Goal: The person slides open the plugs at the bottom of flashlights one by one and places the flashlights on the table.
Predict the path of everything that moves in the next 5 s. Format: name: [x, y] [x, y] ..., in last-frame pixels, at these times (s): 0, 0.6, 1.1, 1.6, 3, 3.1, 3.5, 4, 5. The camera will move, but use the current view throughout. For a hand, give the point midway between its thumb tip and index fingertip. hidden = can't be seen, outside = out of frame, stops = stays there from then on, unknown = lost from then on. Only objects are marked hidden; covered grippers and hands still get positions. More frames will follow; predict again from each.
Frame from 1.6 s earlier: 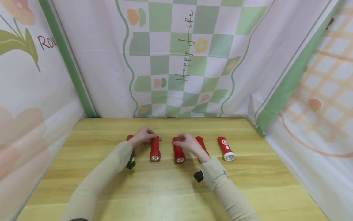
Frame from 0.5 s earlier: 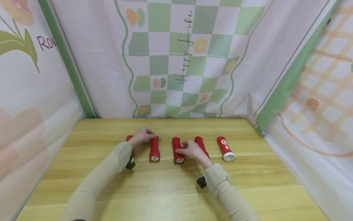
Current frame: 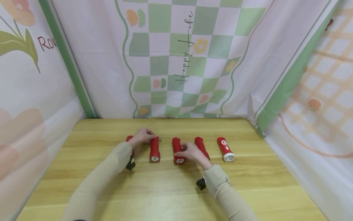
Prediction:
left hand: [163, 137] [163, 136] [164, 131] [171, 129] [183, 139] [183, 139] [183, 140] [184, 140] [184, 136]

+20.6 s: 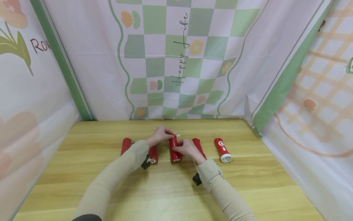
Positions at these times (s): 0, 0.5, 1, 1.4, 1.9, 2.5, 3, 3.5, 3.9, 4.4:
left hand: [181, 136] [180, 137] [180, 138] [180, 138] [181, 139] [180, 136] [184, 131] [190, 131] [194, 132] [198, 134]
right hand: [182, 147] [182, 148] [181, 148] [182, 149] [183, 147] [190, 143] [198, 138] [205, 138] [209, 140] [210, 143]

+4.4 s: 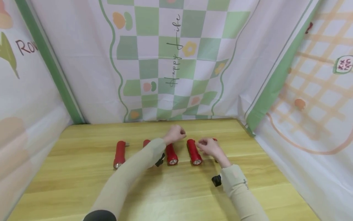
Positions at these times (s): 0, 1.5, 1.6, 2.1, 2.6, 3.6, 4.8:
left hand: [193, 135] [197, 142] [197, 142] [197, 142] [197, 143] [197, 141] [194, 137]
right hand: [205, 143] [202, 152] [201, 152] [201, 152] [201, 152] [200, 151] [200, 146]

